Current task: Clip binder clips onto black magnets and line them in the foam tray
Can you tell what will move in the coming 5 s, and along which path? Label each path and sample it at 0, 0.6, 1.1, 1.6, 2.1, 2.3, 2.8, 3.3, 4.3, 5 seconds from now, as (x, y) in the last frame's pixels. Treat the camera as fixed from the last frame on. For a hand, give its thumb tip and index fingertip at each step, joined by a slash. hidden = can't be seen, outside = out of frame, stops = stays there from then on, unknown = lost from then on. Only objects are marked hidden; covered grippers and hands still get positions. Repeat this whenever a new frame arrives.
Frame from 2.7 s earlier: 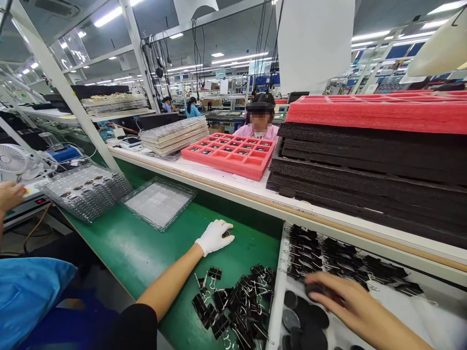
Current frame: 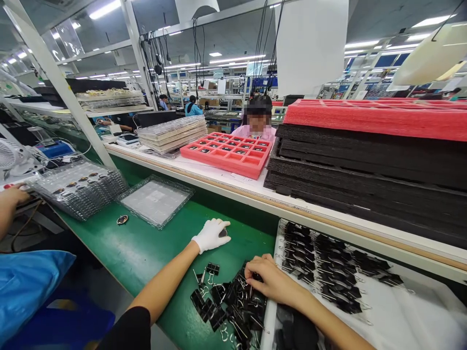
black round disc: (223, 232) (223, 232) (223, 232) (223, 235) (222, 234) (225, 236) (229, 239) (226, 238) (232, 243) (234, 241)
round metal-rimmed component: (223, 233) (223, 233) (223, 233) (223, 236) (222, 235) (225, 237) (229, 240) (226, 239) (233, 244) (234, 242)
black binder clip: (244, 275) (247, 252) (238, 240) (235, 240) (236, 240) (236, 240) (237, 242) (229, 234) (225, 242) (225, 239)
left hand: (229, 238)/(229, 225) (229, 239)/(230, 226) (229, 239)/(230, 225) (228, 244)/(229, 223) (225, 243)/(223, 231) (229, 245)/(225, 233) (234, 248)/(230, 236) (234, 244)/(223, 227) (230, 250)/(231, 234) (231, 247)/(228, 236)
right hand: (248, 280)/(250, 285) (248, 237)/(246, 237) (244, 231)/(241, 228) (237, 226)/(237, 227) (238, 214)/(241, 213) (243, 216)/(246, 215) (245, 218)/(246, 218) (238, 232)/(246, 241) (240, 218)/(243, 221) (246, 218)/(249, 219)

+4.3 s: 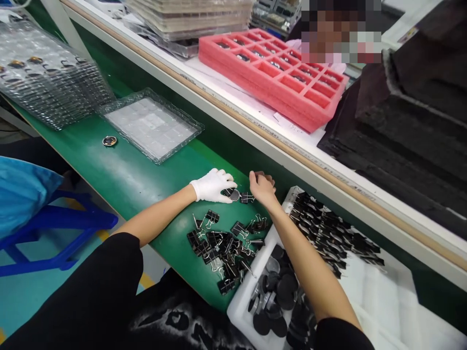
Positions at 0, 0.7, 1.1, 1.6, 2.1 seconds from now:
black round disc: (235, 195) (236, 193) (239, 196) (239, 189) (248, 198)
round metal-rimmed component: (235, 196) (236, 195) (239, 196) (239, 189) (248, 199)
black binder clip: (227, 193) (228, 190) (233, 193) (230, 186) (242, 195)
left hand: (231, 202)/(235, 186) (232, 199)/(230, 187) (237, 202)/(235, 189) (240, 194)/(237, 187) (247, 203)/(235, 202)
right hand: (251, 173)/(252, 177) (256, 174)/(257, 174) (258, 175)/(257, 174) (250, 179)/(246, 179) (258, 205)/(260, 215)

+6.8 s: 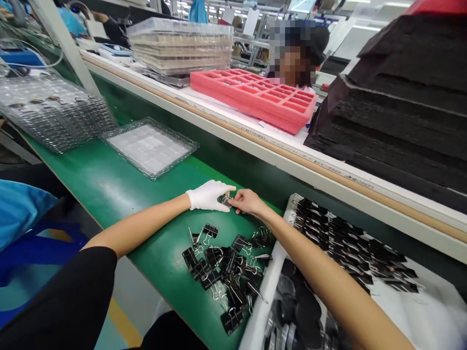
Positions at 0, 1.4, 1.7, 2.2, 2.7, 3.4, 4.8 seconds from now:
round metal-rimmed component: (223, 199) (228, 201) (231, 201) (231, 200) (238, 200) (237, 203) (247, 199)
black round disc: (227, 201) (229, 201) (231, 200) (232, 199) (238, 199) (237, 202) (247, 198)
black binder clip: hidden (239, 207) (238, 208) (237, 204) (240, 194) (230, 200) (239, 198)
black binder clip: hidden hidden hidden hidden (267, 235) (254, 210) (255, 199)
left hand: (229, 210)/(235, 192) (229, 208)/(226, 197) (232, 208)/(228, 197) (235, 210)/(230, 197) (237, 211)/(240, 194) (236, 210)/(233, 195) (243, 198)/(240, 195)
right hand: (228, 201)/(234, 203) (247, 176)/(246, 180) (249, 182)/(248, 184) (249, 179)/(248, 181) (266, 227)/(262, 231) (259, 183)/(260, 184) (254, 183)/(248, 185)

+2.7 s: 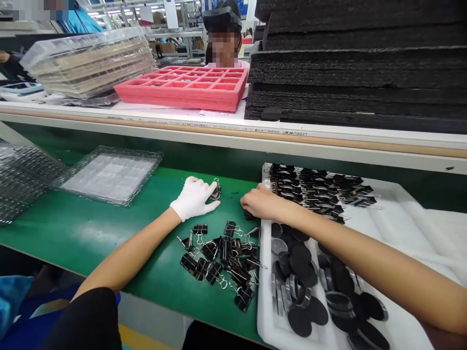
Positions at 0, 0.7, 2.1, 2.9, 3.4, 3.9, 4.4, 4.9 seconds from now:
round metal-rimmed component: (215, 193) (217, 195) (222, 189) (224, 195) (252, 192) (392, 210) (374, 206) (369, 210)
black round disc: (215, 192) (217, 195) (222, 188) (224, 196) (252, 192) (392, 209) (375, 205) (369, 209)
black binder clip: (216, 187) (210, 195) (217, 190) (217, 193) (242, 192) (377, 209) (359, 204) (360, 208)
black binder clip: (250, 213) (233, 196) (228, 186) (231, 194) (262, 191) (405, 212) (386, 207) (378, 210)
black round disc: hidden hidden hidden hidden hidden (364, 301) (364, 301) (359, 260)
left hand: (219, 203)/(217, 186) (218, 202)/(212, 190) (219, 189)/(217, 187) (218, 194)/(213, 199) (208, 182)/(213, 175) (213, 184)/(215, 180) (211, 185)/(213, 179) (199, 205)/(199, 193)
right hand: (248, 206)/(246, 211) (229, 169)/(231, 170) (223, 172)/(219, 175) (229, 196)/(226, 191) (258, 194)/(251, 189) (389, 211)/(382, 203) (374, 207)/(369, 199) (361, 264)/(349, 257)

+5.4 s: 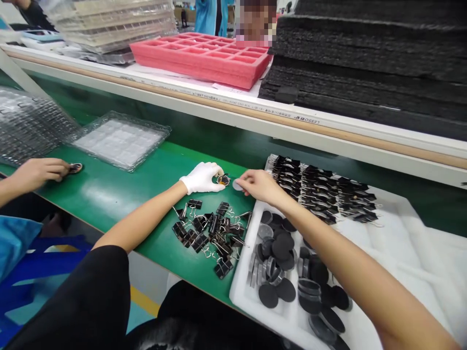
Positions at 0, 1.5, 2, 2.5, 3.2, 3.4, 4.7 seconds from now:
round metal-rimmed component: (222, 179) (266, 188) (273, 198) (290, 184) (291, 183) (301, 173) (287, 185)
black round disc: (238, 184) (258, 193) (263, 206) (287, 189) (288, 186) (298, 176) (282, 188)
black binder clip: hidden (269, 176) (268, 184) (271, 182) (276, 185) (288, 185) (279, 196)
left hand: (224, 186)/(222, 176) (259, 173)/(253, 177) (256, 195)/(240, 188) (260, 190)/(241, 190) (264, 194)/(246, 197) (258, 217)/(238, 209) (267, 185)/(246, 190)
right hand: (237, 180)/(241, 185) (265, 198)/(261, 188) (267, 206)/(265, 200) (282, 189)/(282, 181) (283, 187)/(282, 180) (298, 172)/(294, 172) (281, 185)/(274, 180)

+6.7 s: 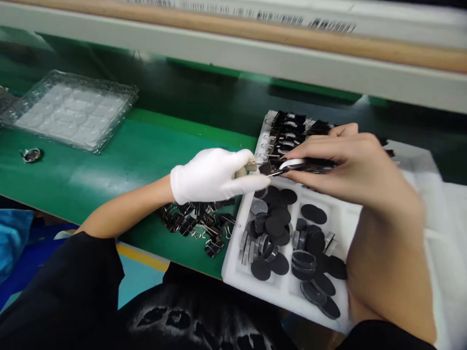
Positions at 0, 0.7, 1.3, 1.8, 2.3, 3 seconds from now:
round metal-rimmed component: (292, 164) (280, 151) (263, 161) outside (417, 184) (388, 190)
black round disc: (293, 167) (280, 157) (263, 165) outside (417, 184) (389, 189)
black binder clip: (316, 166) (316, 158) (284, 170) hidden (438, 188) (404, 194)
black binder clip: (270, 168) (256, 155) (245, 161) (423, 176) (390, 179) (371, 187)
left hand: (267, 173)/(247, 180) (253, 135)/(241, 161) (246, 140)/(235, 155) (243, 148)/(247, 138) (247, 158)/(245, 152) (153, 153)/(162, 158)
right hand: (280, 170)/(283, 169) (258, 166)/(265, 162) (250, 164)/(256, 163) (358, 181)/(354, 175) (372, 186)/(369, 183) unknown

